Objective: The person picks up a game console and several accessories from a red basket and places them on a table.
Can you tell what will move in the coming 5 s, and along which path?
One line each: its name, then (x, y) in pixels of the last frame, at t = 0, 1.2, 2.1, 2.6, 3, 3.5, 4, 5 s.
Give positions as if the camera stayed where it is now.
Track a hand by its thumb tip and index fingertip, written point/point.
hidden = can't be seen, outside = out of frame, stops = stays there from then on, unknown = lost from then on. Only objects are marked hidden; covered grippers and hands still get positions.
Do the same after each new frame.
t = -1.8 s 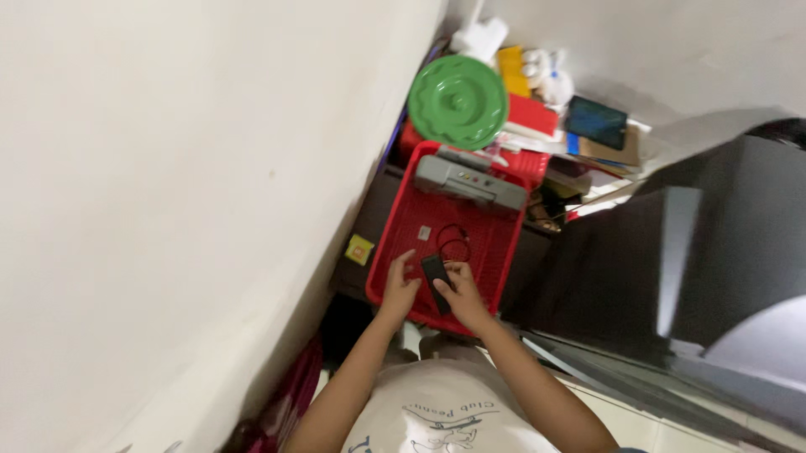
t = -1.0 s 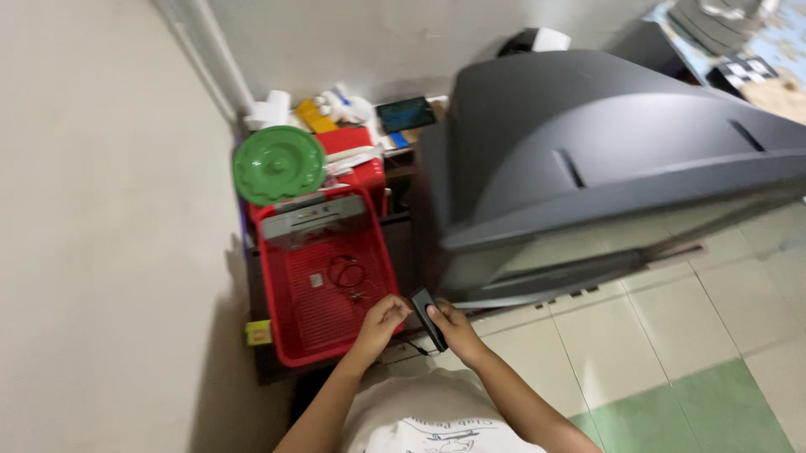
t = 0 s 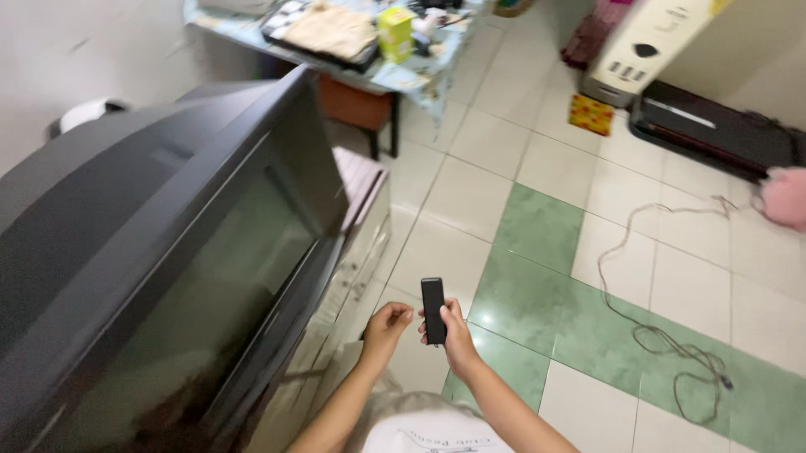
black rectangular power adapter: (433, 310) (507, 72) (486, 12) (463, 19) outside outside outside hidden
left hand: (409, 312)/(411, 313) (508, 71)/(502, 78) (488, 1)/(483, 6) (468, 17)/(455, 19) outside (497, 20)/(489, 19) (500, 92)/(492, 93) (449, 308)/(442, 320)
right hand: (444, 305)/(434, 305) (507, 76)/(517, 71) (490, 15)/(488, 11) (473, 18)/(464, 7) outside (498, 1)/outside (487, 72)/(479, 67) (391, 261)/(380, 266)

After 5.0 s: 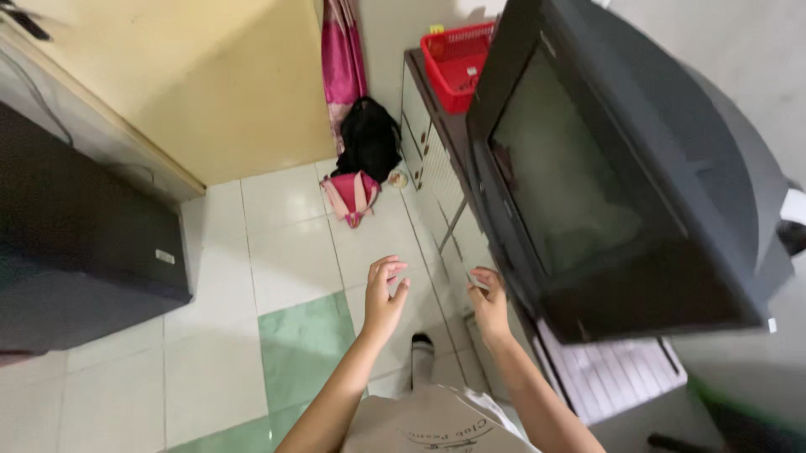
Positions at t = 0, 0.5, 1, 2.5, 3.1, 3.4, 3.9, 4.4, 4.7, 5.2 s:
coiled black cable: hidden (458, 55) (458, 55) (454, 68) (441, 3) (432, 10) (435, 112) (456, 263) (487, 363) outside
left hand: (406, 281)/(402, 267) (362, 143)/(358, 131) (349, 51)/(347, 40) (424, 23)/(428, 22) outside outside/(432, 3) (437, 98)/(436, 104) (460, 244)/(471, 248) (492, 341)/(506, 339) outside
right hand: (471, 286)/(472, 274) (434, 152)/(434, 144) (411, 78)/(414, 71) (434, 76)/(444, 73) (441, 15)/(443, 14) (431, 18)/(434, 18) (436, 121)/(441, 121) (450, 280)/(454, 285) (478, 382)/(486, 396) outside

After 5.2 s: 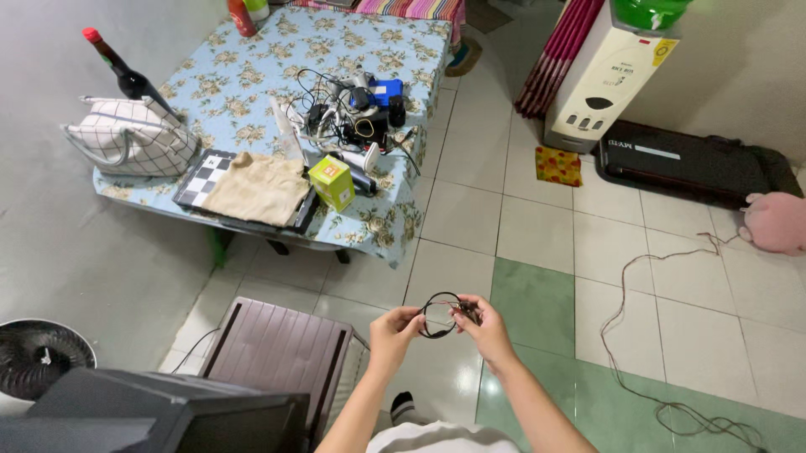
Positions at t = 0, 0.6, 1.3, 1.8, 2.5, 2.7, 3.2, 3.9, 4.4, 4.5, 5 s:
coiled black cable: (440, 315) (435, 179) (416, 128) (399, 133) hidden hidden hidden hidden hidden hidden hidden
left hand: (420, 316)/(418, 310) (422, 177)/(422, 167) (407, 125)/(401, 120) (391, 127)/(386, 130) (396, 129)/(384, 124) (391, 139)/(378, 134) (381, 307)/(362, 312) outside outside outside unknown
right hand: (456, 314)/(457, 298) (444, 175)/(438, 168) (425, 133)/(420, 126) (409, 134)/(401, 130) (402, 121)/(392, 111) (395, 121)/(385, 112) (367, 246)/(354, 246) outside outside outside outside

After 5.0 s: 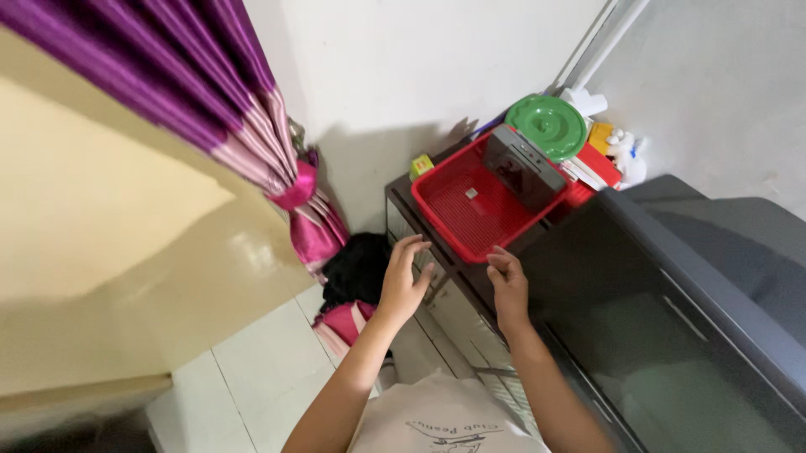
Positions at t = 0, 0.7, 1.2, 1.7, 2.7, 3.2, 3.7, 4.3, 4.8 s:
grey game console: (524, 167) (524, 167) (524, 167) (529, 153) (494, 150) (461, 215) (500, 350) outside outside
left hand: (432, 266)/(426, 245) (451, 180)/(452, 161) (499, 154)/(503, 140) (497, 141)/(494, 118) (474, 117)/(478, 97) (464, 153)/(469, 139) (499, 296)/(524, 275) outside outside
right hand: (490, 268)/(489, 258) (499, 199)/(511, 188) (536, 194)/(551, 194) (537, 182)/(561, 190) (514, 176)/(529, 195) (492, 256)/(498, 268) (553, 406)/(548, 412) outside outside

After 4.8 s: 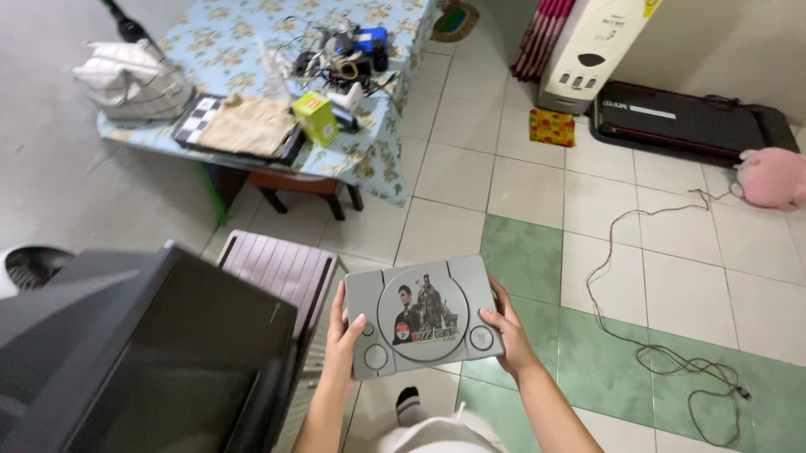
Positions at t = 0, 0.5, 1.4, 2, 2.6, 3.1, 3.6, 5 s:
grey game console: (422, 316) (481, 169) (489, 41) (459, 24) (429, 49) (432, 48) outside hidden
left hand: (363, 318)/(342, 283) (424, 184)/(415, 192) (451, 47)/(441, 60) (450, 39)/(418, 45) (429, 68)/(407, 81) (432, 67)/(410, 80) outside (467, 310)/(466, 355)
right hand: (485, 310)/(487, 278) (534, 166)/(536, 147) (527, 32)/(529, 29) (481, 17)/(476, 21) (440, 38)/(435, 42) (440, 44)/(433, 33) outside (389, 275)/(358, 283)

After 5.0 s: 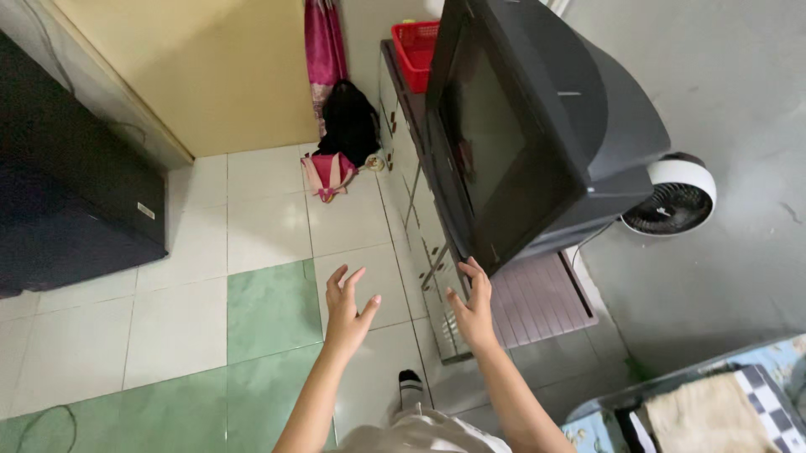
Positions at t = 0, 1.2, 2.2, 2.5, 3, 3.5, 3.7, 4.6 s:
left hand: (380, 296)/(363, 267) (291, 30)/(286, 15) outside outside outside outside outside outside
right hand: (448, 290)/(462, 265) (345, 30)/(352, 20) outside outside outside outside outside outside

